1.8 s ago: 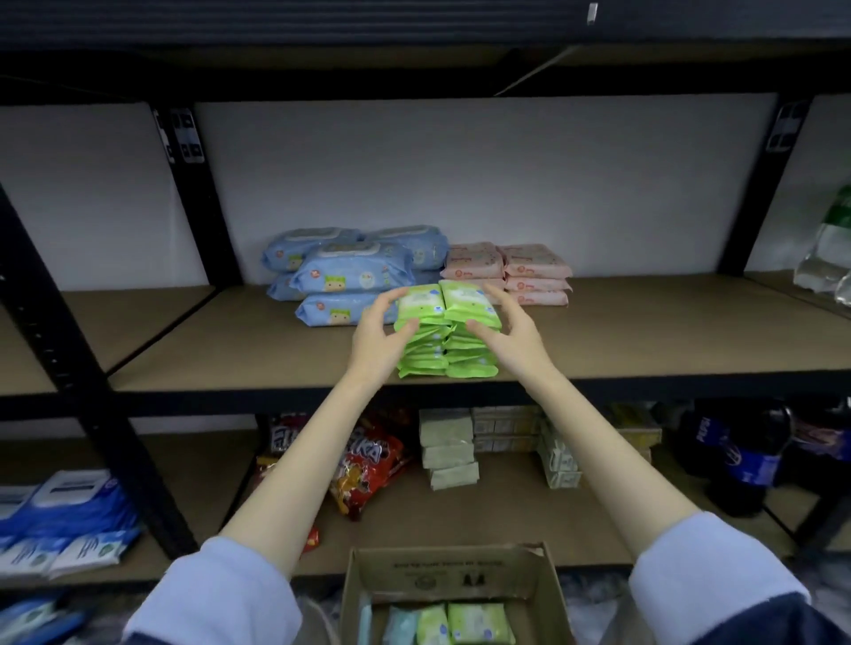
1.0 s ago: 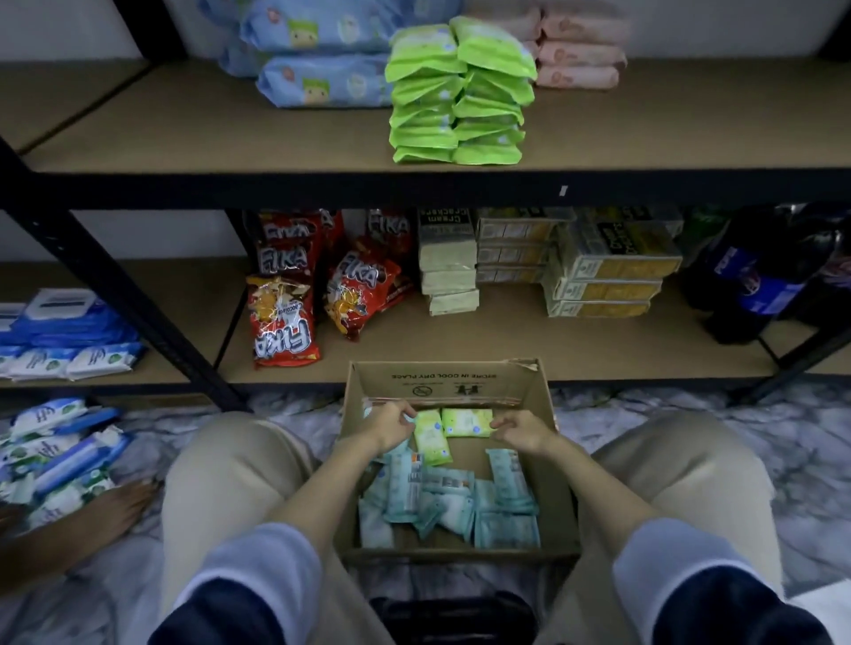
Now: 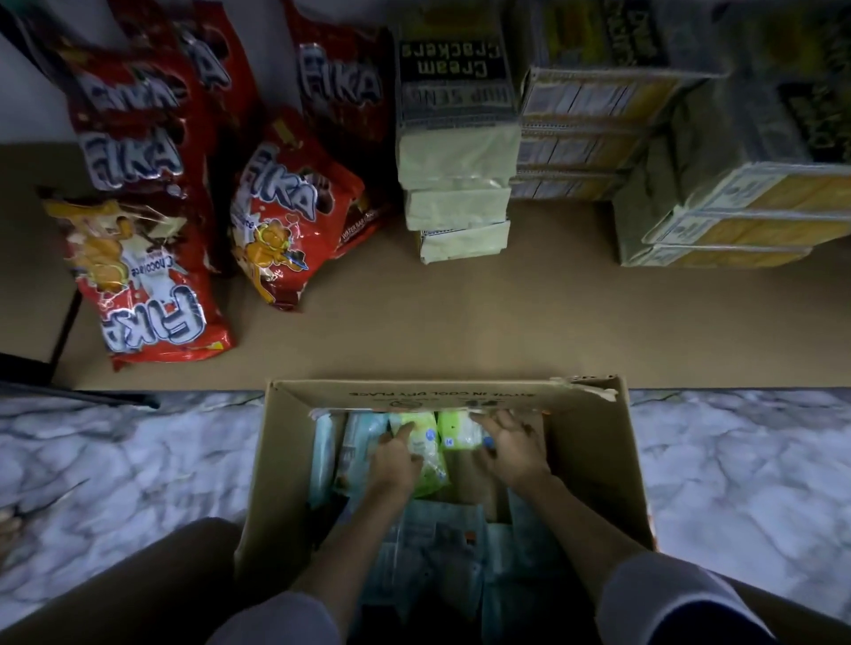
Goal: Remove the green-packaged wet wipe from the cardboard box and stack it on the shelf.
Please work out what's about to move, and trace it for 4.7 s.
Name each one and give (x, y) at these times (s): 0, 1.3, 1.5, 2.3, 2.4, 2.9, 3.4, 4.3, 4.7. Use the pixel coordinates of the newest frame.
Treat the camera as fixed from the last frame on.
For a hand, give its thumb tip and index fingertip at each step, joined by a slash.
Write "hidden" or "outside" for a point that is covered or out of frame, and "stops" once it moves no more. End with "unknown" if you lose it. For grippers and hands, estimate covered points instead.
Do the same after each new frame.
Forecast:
green wet wipe pack: (423, 450) (438, 481) (443, 489) hidden hidden hidden hidden hidden hidden
green wet wipe pack: (467, 428) (530, 463) (575, 462) hidden hidden hidden hidden hidden hidden
left hand: (417, 453)/(410, 420) (443, 511)/(442, 427) (454, 528)/(447, 411) unknown
right hand: (483, 440)/(472, 403) (520, 525)/(536, 445) (555, 556)/(588, 432) unknown

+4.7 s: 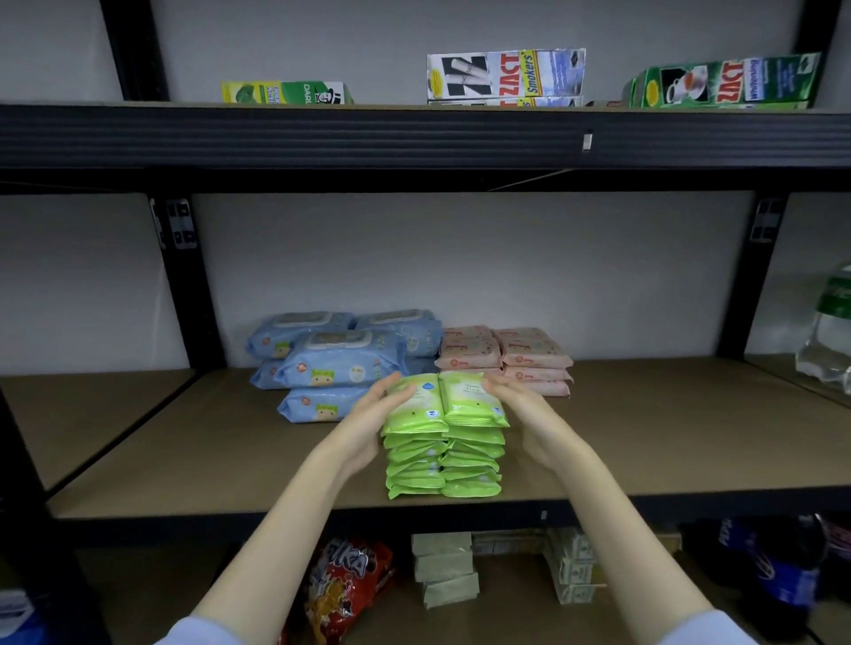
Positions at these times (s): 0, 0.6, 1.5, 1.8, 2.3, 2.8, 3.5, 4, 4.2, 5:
green wet wipe pack: (414, 403) (416, 401) (414, 401) (415, 402) (423, 398) (597, 375) (598, 349) (600, 346) (595, 344) (566, 323)
green wet wipe pack: (472, 399) (467, 397) (465, 397) (460, 397) (470, 391) (640, 371) (637, 344) (634, 345) (629, 343) (594, 320)
stack of green wet wipe packs: (444, 459) (444, 458) (443, 457) (443, 458) (451, 457) (625, 424) (628, 386) (624, 387) (618, 385) (586, 358)
left hand: (422, 382)/(408, 372) (430, 404)/(414, 378) (427, 407)/(419, 386) (429, 409)/(421, 388) (440, 408)/(434, 386) (616, 384)/(605, 363) (619, 348)/(598, 336) (613, 435)/(605, 358) (603, 423)/(604, 357) (577, 377)/(576, 332)
right hand: (477, 381)/(478, 374) (447, 392)/(443, 373) (460, 397)/(461, 384) (458, 405)/(459, 380) (469, 407)/(471, 380) (645, 388)/(642, 364) (643, 351)/(636, 334) (654, 424)/(639, 340) (640, 408)/(633, 341) (604, 371)/(596, 317)

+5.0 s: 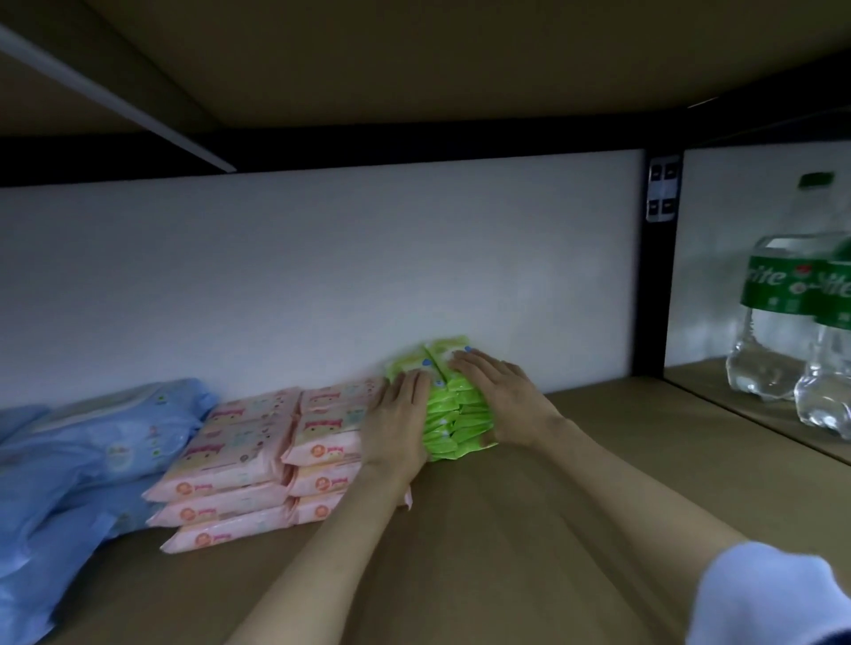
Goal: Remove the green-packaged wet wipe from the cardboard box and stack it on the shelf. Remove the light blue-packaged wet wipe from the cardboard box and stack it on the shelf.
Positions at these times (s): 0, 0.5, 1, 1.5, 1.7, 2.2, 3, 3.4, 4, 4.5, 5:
left hand: (432, 459)/(425, 384) (435, 380)/(424, 364) (417, 382)/(409, 366) (386, 396)/(380, 375) (364, 452)/(359, 433) (216, 465)/(224, 440) (255, 470)/(271, 430) outside unknown
right hand: (476, 439)/(453, 355) (449, 355)/(447, 343) (497, 346)/(462, 365) (457, 357)/(453, 344) (459, 353)/(456, 342) (355, 390)/(358, 366) (283, 478)/(304, 432) outside unknown

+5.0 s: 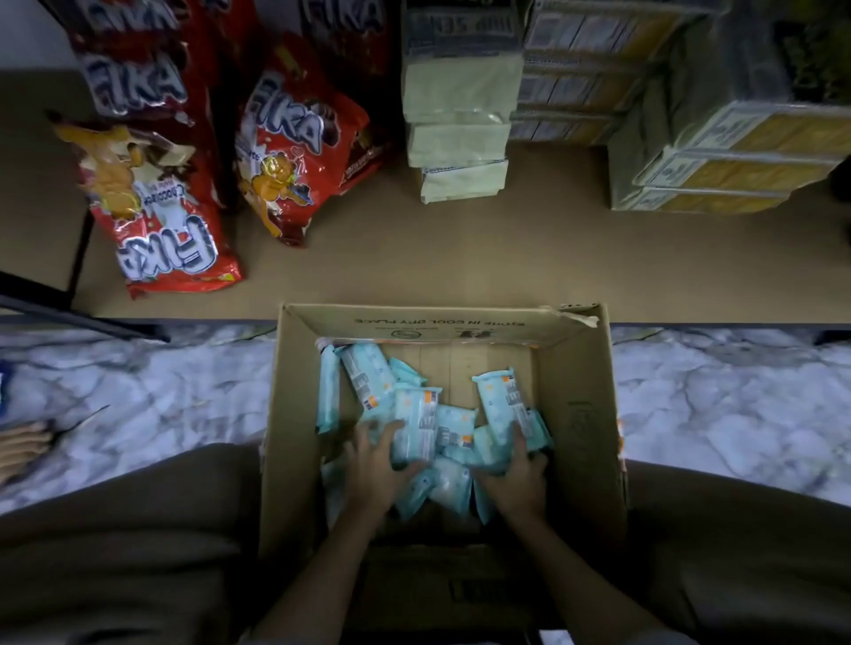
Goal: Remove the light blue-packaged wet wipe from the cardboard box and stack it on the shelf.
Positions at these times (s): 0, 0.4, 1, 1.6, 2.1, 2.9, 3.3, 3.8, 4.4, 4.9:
light blue wet wipe pack: (416, 424) (421, 419) (428, 363) outside outside hidden hidden outside outside outside
light blue wet wipe pack: (504, 407) (496, 395) (500, 361) hidden hidden hidden hidden hidden hidden hidden
left hand: (426, 459)/(401, 416) (431, 454)/(407, 389) (438, 430)/(426, 353) unknown
right hand: (472, 464)/(520, 421) (484, 428)/(503, 375) (486, 416)/(508, 337) unknown

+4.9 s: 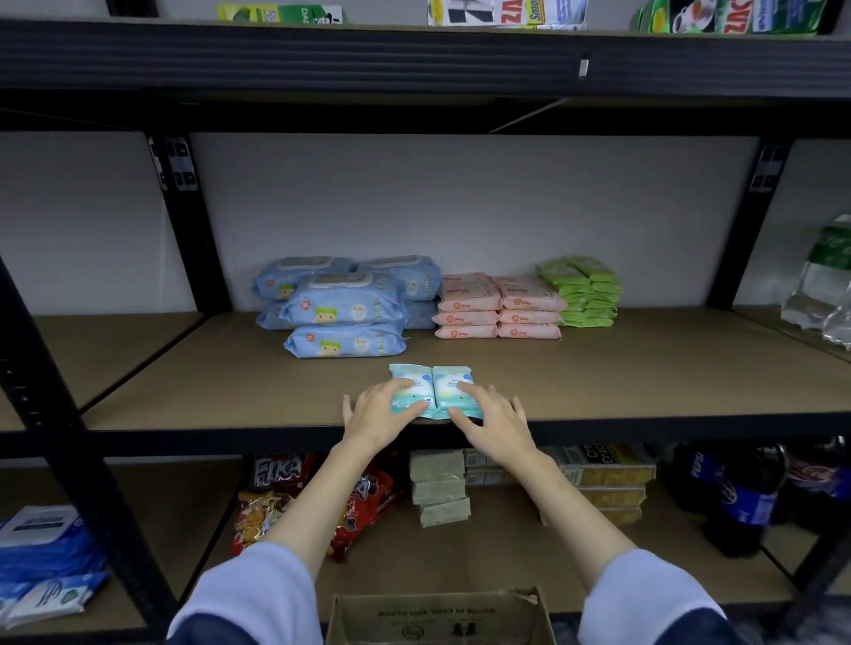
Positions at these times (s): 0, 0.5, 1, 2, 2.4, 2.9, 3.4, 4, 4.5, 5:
light blue wet wipe pack: (412, 390) (408, 407) stops
light blue wet wipe pack: outside outside outside outside outside (404, 583) (415, 454) (405, 376) stops
light blue wet wipe pack: outside outside outside outside outside (484, 581) (492, 452) (459, 370) (454, 380) (478, 365)
left hand: (427, 399)/(414, 382) (410, 475)/(407, 444) outside outside outside (413, 606)/(400, 546) (421, 471)/(407, 411) (405, 377)/(393, 353) (421, 386)/(404, 364) (420, 386)/(404, 365)
right hand: (452, 406)/(459, 381) (468, 492)/(468, 454) outside outside outside (462, 634)/(481, 559) (471, 499)/(491, 432) (455, 390)/(463, 354) (433, 384)/(462, 355) (485, 346)/(473, 338)

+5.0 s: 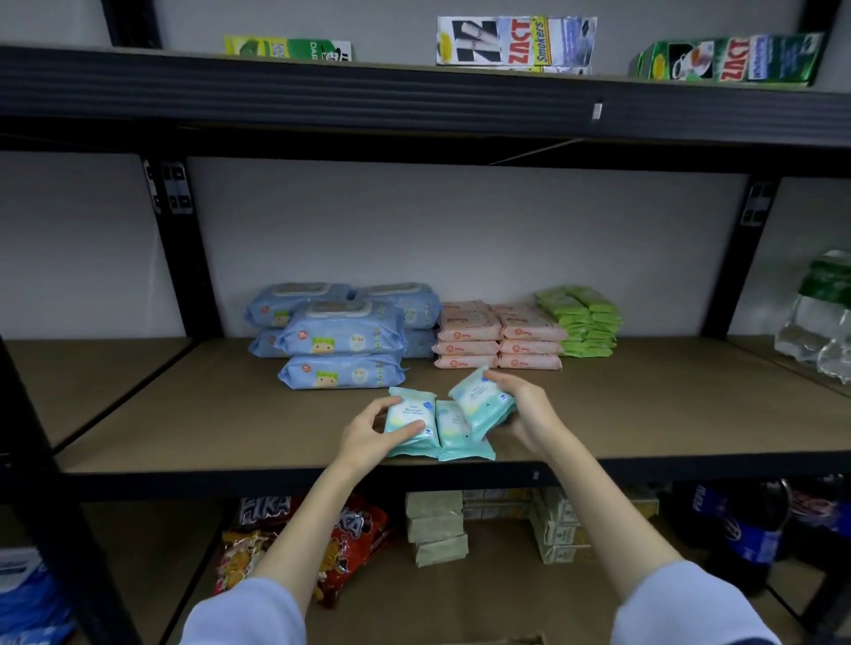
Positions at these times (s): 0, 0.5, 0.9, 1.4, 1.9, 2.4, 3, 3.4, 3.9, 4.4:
light blue wet wipe pack: (483, 402) (460, 419) stops
left hand: (423, 424)/(406, 400) (426, 428)/(409, 407) (417, 417)/(397, 393) (416, 420)/(399, 395) (421, 420)/(403, 394) (427, 412)/(409, 388) (428, 464)/(421, 427) outside outside outside
right hand: (491, 382)/(477, 373) (478, 415)/(457, 404) (444, 410)/(443, 396) (455, 409)/(448, 396) (450, 404)/(449, 391) (451, 415)/(446, 394) (472, 457)/(483, 412) outside/(470, 637) outside outside

